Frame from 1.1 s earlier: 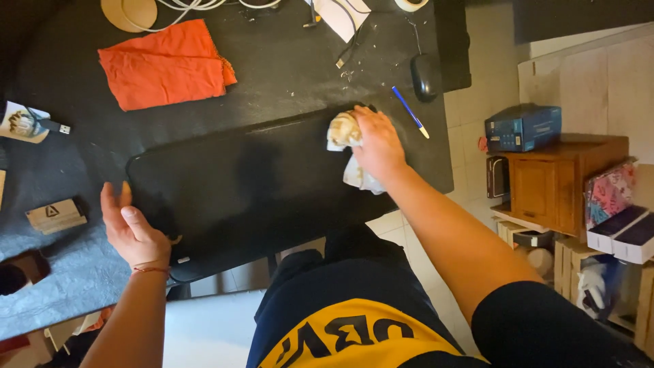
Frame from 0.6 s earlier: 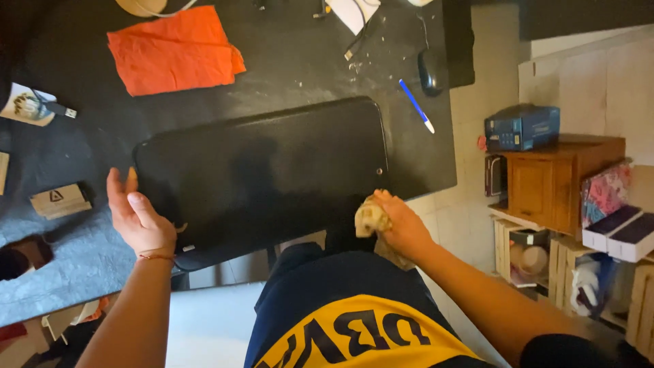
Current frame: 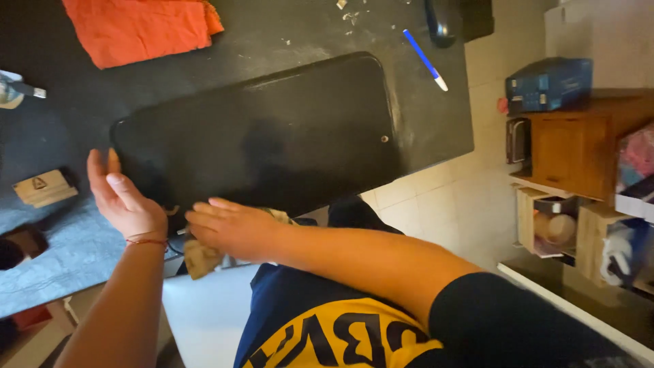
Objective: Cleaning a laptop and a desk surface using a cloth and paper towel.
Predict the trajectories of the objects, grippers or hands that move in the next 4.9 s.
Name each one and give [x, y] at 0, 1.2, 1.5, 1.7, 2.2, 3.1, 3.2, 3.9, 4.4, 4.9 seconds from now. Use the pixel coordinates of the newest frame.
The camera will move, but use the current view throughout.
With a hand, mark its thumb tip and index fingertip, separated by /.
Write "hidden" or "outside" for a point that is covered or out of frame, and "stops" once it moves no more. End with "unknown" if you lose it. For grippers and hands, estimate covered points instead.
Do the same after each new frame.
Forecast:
black rounded rectangular panel: [255, 148] [263, 157] [253, 148] [251, 156] [275, 150] [308, 174] [344, 173] outside outside outside
crumpled beige patterned cloth: [209, 251] [414, 186] [438, 146] [475, 94] outside stops
left hand: [110, 179]/[93, 154] [119, 178]/[110, 162] [144, 197]/[123, 185] [155, 203]/[126, 195] [178, 189]/[148, 200] [97, 228]/[134, 214] [43, 249]/[117, 199] outside outside outside
right hand: [224, 245]/[194, 233] [452, 201]/[445, 165] [501, 150]/[503, 110] [553, 85]/[571, 44] [403, 101]/[412, 69] [481, 129]/[465, 117] [583, 133]/[545, 116] outside outside outside

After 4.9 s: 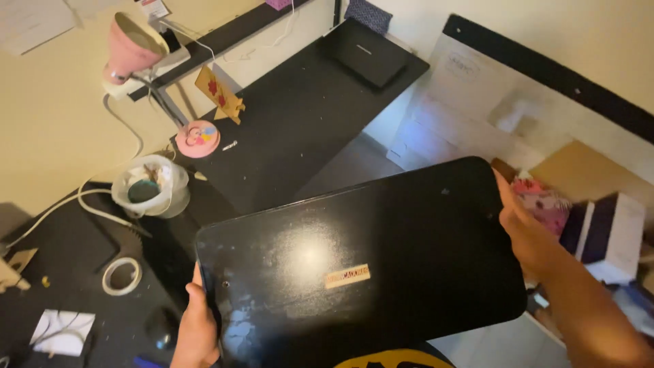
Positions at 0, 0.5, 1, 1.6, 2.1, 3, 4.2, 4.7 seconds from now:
black rounded rectangular panel: [363, 271] [350, 154] [329, 119] [298, 129] [280, 139] [261, 160] [257, 156] [263, 160]
left hand: [185, 280]/[208, 247] [247, 152]/[247, 158] [264, 138]/[255, 156] [234, 154]/[229, 176] [217, 168]/[211, 188] [198, 192]/[198, 209] [196, 187]/[196, 204] [200, 198]/[192, 214]
right hand: [505, 208]/[493, 170] [430, 99]/[424, 114] [359, 78]/[367, 83] [327, 92]/[331, 93] [312, 102]/[318, 99] [290, 116]/[304, 111] [284, 115]/[300, 108] [297, 116]/[307, 113]

